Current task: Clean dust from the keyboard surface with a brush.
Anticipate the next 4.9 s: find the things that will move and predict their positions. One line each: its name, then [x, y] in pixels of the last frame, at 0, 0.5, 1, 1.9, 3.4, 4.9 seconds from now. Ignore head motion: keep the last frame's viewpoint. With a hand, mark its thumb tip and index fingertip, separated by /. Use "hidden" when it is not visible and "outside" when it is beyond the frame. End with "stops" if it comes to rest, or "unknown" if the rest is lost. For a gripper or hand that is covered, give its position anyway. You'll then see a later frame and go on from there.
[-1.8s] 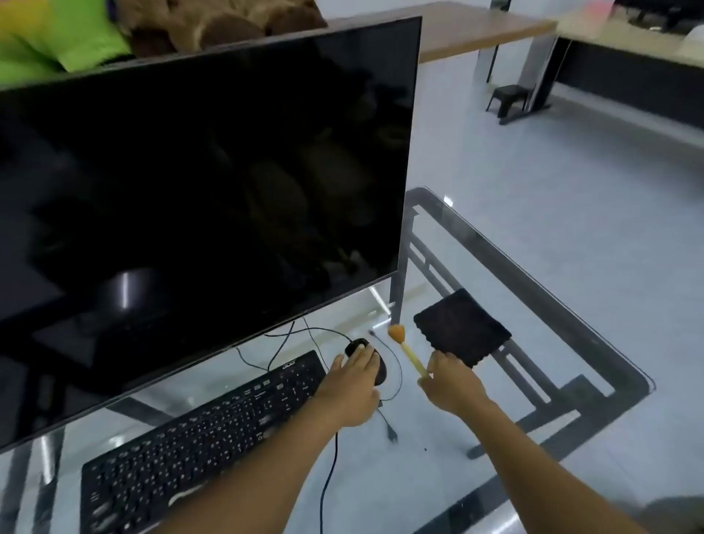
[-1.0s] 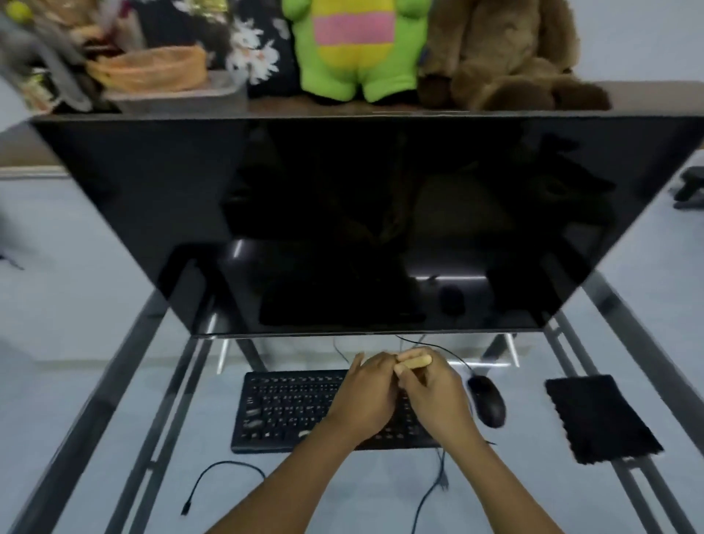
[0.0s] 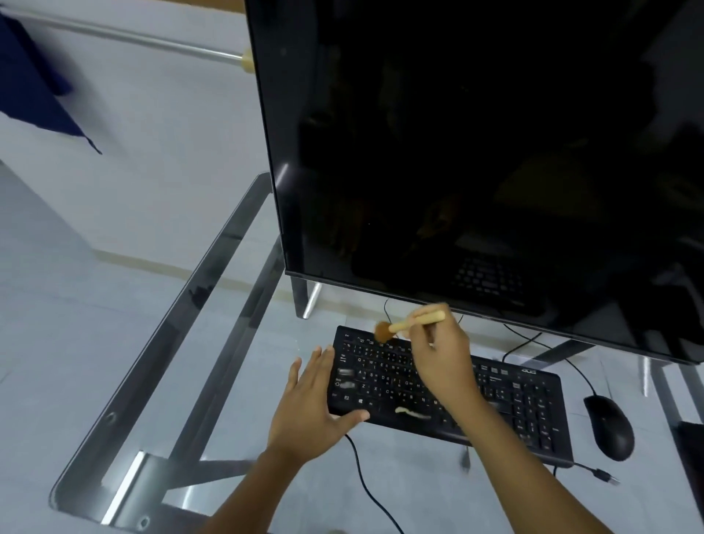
small brush with yellow handle and orange bristles: [405, 324] [387, 312] [395, 325] [371, 396] [421, 338] [446, 338]
right hand: [414, 322]/[408, 322] [387, 310]/[385, 306] [397, 324]/[394, 318] [379, 383]/[378, 388] [423, 336]/[422, 334] [447, 334]/[445, 334]

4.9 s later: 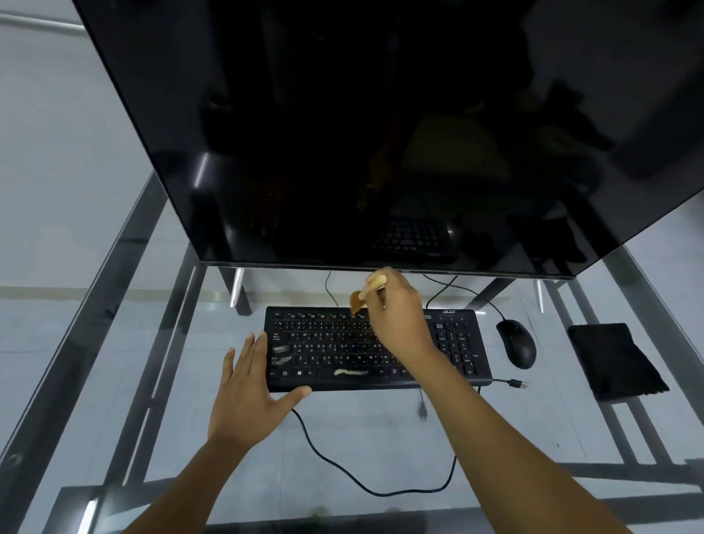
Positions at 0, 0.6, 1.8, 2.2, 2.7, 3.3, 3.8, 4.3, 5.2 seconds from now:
small brush with yellow handle and orange bristles: [367, 292] [385, 296] [408, 317] [391, 323] [407, 333] [427, 348] [445, 308] [487, 304] [492, 335]
left hand: [308, 383]/[267, 329] [339, 375]/[308, 322] [365, 382]/[334, 335] [367, 387]/[334, 335] [368, 389]/[335, 338] [388, 377]/[355, 325] [417, 371]/[388, 316] [427, 372]/[399, 318] [425, 379]/[398, 320]
right hand: [368, 288]/[366, 288] [395, 293]/[390, 290] [410, 311]/[410, 309] [404, 314]/[401, 311] [416, 322]/[412, 322] [431, 331]/[429, 333] [460, 301]/[455, 301] [495, 297]/[491, 297] [506, 314]/[503, 321]

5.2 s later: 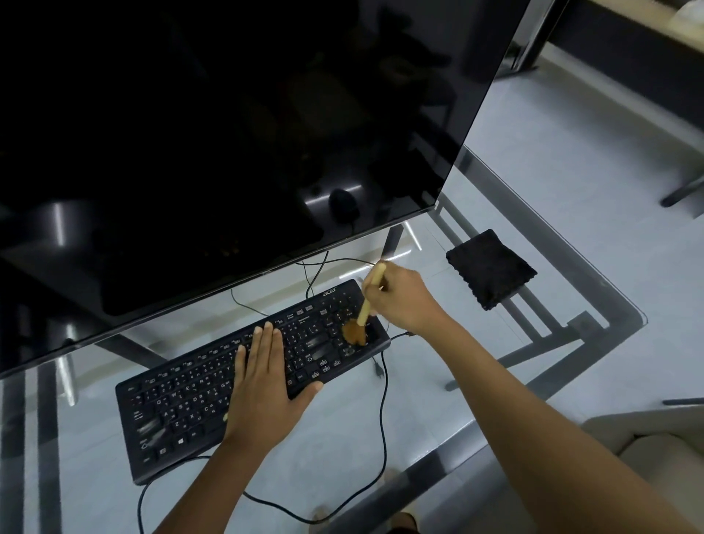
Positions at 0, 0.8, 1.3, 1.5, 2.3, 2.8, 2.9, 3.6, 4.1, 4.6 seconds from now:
small brush with yellow handle and orange bristles: [365, 306] [361, 293] [324, 297] [305, 302] [268, 340] [259, 350] [256, 323] [279, 356] [301, 314] [346, 300]
left hand: [321, 379]/[275, 330] [323, 379]/[276, 330] [321, 375]/[275, 327] [319, 376]/[273, 326] [276, 404]/[229, 363] [255, 418]/[220, 381] [253, 418]/[219, 381] [271, 406]/[229, 368] [296, 388]/[256, 347] [331, 371]/[286, 325]
right hand: [369, 280]/[370, 287] [367, 274]/[365, 278] [325, 279]/[325, 284] [314, 282]/[311, 286] [264, 321]/[264, 326] [256, 330]/[255, 336] [254, 317]/[254, 322] [271, 338]/[274, 341] [304, 291]/[306, 296] [353, 278]/[353, 281]

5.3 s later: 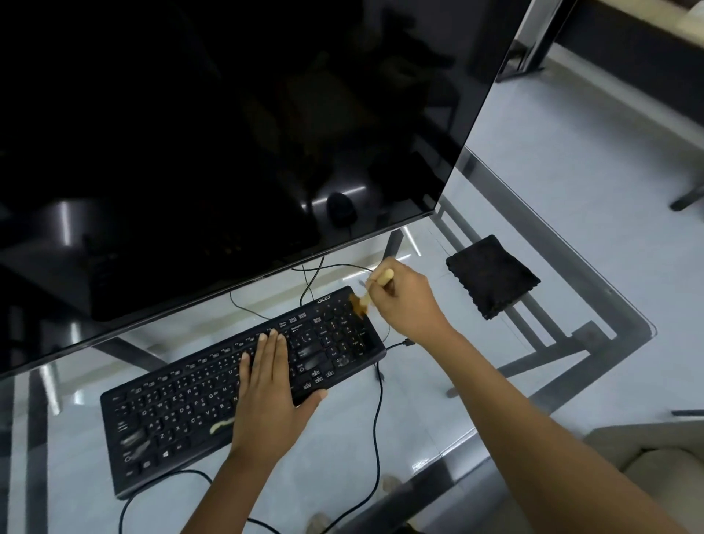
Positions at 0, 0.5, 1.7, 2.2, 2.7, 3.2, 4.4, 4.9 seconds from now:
small brush with yellow handle and orange bristles: [372, 293] [364, 292] [219, 349] [165, 403] [143, 421] [141, 409] [95, 394] [131, 379]
left hand: [326, 385]/[280, 336] [323, 386]/[280, 335] [201, 433]/[140, 401] [171, 471]/[94, 435] [167, 469]/[87, 440] [168, 470]/[85, 441] [162, 469]/[92, 444] [157, 473]/[93, 443]
right hand: [373, 282]/[375, 287] [364, 275]/[368, 284] [216, 333]/[222, 335] [159, 369]/[167, 369] [135, 401]/[145, 402] [138, 382]/[144, 384] [95, 373]/[93, 376] [137, 360]/[136, 361]

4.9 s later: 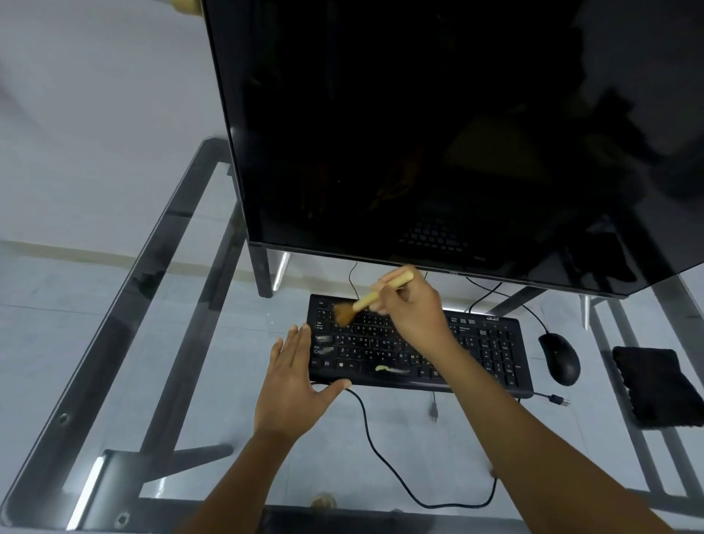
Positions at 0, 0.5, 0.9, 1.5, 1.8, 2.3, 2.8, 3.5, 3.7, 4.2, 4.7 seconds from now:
small brush with yellow handle and orange bristles: [371, 297] [392, 293] [382, 331] [343, 360] [377, 351] [397, 315] [438, 303] [461, 335] [449, 346] [470, 325] [477, 348]
left hand: [349, 374]/[307, 325] [350, 377]/[306, 325] [349, 378]/[305, 323] [352, 377]/[307, 327] [351, 380]/[307, 326] [352, 379]/[307, 325] [417, 383]/[389, 312] [419, 394]/[387, 329] [418, 393]/[386, 331] [426, 392]/[387, 324] [444, 391]/[412, 322]
right hand: [382, 286]/[380, 287] [395, 292]/[392, 291] [390, 313]/[387, 317] [342, 339]/[345, 345] [380, 329]/[378, 335] [409, 301]/[406, 302] [449, 299]/[445, 298] [470, 329]/[468, 329] [460, 337]/[456, 337] [476, 327]/[475, 321] [487, 341]/[485, 339]

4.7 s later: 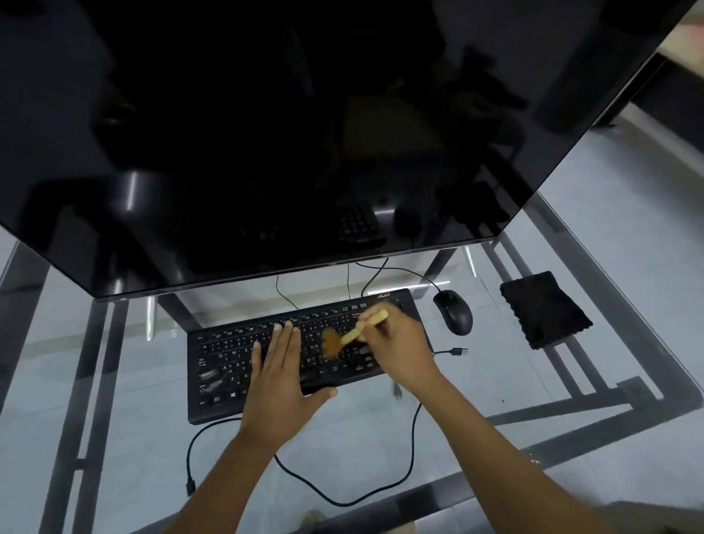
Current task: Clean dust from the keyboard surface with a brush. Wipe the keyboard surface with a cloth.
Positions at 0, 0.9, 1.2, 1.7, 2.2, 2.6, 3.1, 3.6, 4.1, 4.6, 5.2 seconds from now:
small brush with yellow handle and orange bristles: [354, 333] [399, 294] [404, 308] [430, 301] [446, 303] [430, 321] [434, 307] [434, 352] [491, 307] [494, 315] [510, 339]
left hand: [337, 385]/[296, 326] [376, 370]/[339, 308] [385, 369]/[350, 306] [381, 372]/[348, 309] [381, 373]/[347, 309] [380, 374]/[343, 314] [384, 374]/[347, 312] [387, 357]/[347, 306] [466, 310]/[430, 271] [487, 306]/[457, 274] [530, 287]/[512, 281]
right hand: [362, 323]/[360, 322] [408, 288]/[407, 290] [415, 296]/[413, 298] [445, 293]/[442, 295] [455, 295]/[453, 299] [445, 309]/[441, 312] [444, 301]/[441, 301] [452, 357]/[452, 355] [502, 322]/[508, 318] [504, 321]/[509, 312] [561, 293]/[569, 288]

